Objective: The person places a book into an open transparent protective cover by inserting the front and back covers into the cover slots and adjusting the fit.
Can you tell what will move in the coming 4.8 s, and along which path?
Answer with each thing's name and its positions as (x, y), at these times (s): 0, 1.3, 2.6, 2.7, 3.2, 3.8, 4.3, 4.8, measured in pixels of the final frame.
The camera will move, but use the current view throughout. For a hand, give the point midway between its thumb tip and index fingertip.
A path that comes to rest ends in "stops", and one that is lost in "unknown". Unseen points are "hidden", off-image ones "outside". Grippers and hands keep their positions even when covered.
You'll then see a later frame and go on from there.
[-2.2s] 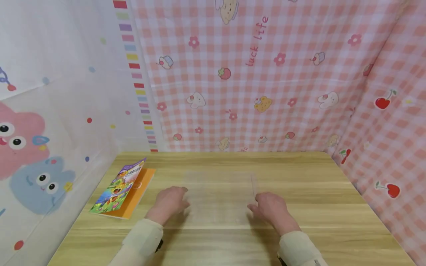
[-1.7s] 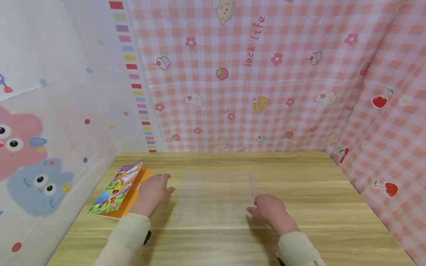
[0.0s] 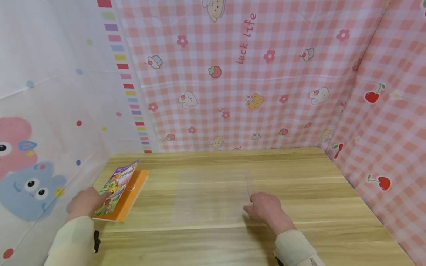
colorful children's book: (122, 194) (123, 193) (122, 185) (123, 183) (132, 171) (172, 164) (213, 174) (233, 188)
left hand: (109, 196) (108, 203) (110, 192) (112, 189) (126, 180) (165, 174) (201, 182) (222, 195)

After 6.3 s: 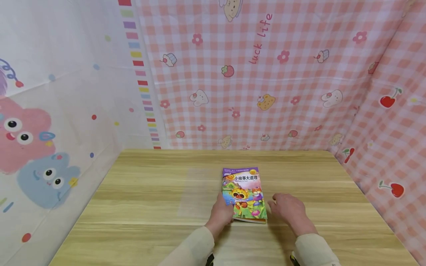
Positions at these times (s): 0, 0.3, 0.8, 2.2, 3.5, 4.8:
colorful children's book: (243, 194) (242, 193) (242, 193) (241, 193) (237, 194) (234, 191)
left hand: (224, 195) (227, 200) (222, 206) (220, 206) (201, 188) (202, 190)
right hand: (268, 198) (268, 198) (267, 200) (260, 182) (239, 170) (212, 179)

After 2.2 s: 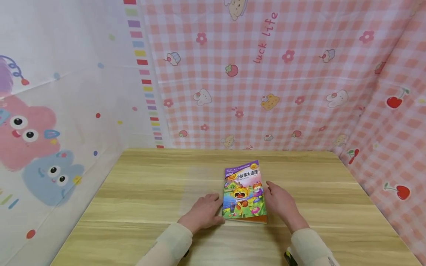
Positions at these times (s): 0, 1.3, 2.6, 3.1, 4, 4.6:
left hand: (223, 206) (204, 188) (205, 190) (204, 190) stops
right hand: (263, 182) (242, 170) (215, 178) (213, 185) stops

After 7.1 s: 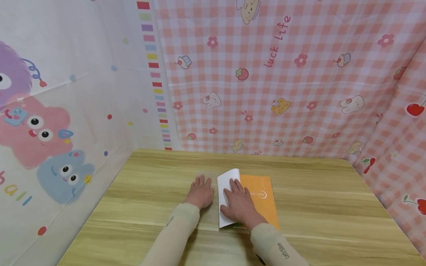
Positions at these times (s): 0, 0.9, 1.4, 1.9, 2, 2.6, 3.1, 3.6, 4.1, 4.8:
left hand: (210, 181) (209, 182) (210, 188) stops

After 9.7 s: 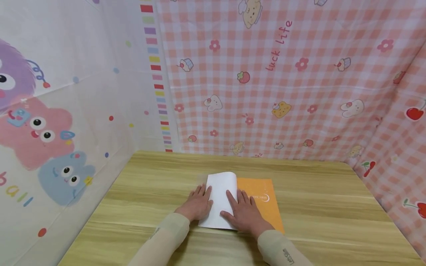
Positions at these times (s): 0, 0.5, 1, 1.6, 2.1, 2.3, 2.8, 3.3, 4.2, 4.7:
colorful children's book: (239, 202) (239, 203) (237, 203) (236, 203) (234, 203) (233, 203) (232, 203) (231, 203) stops

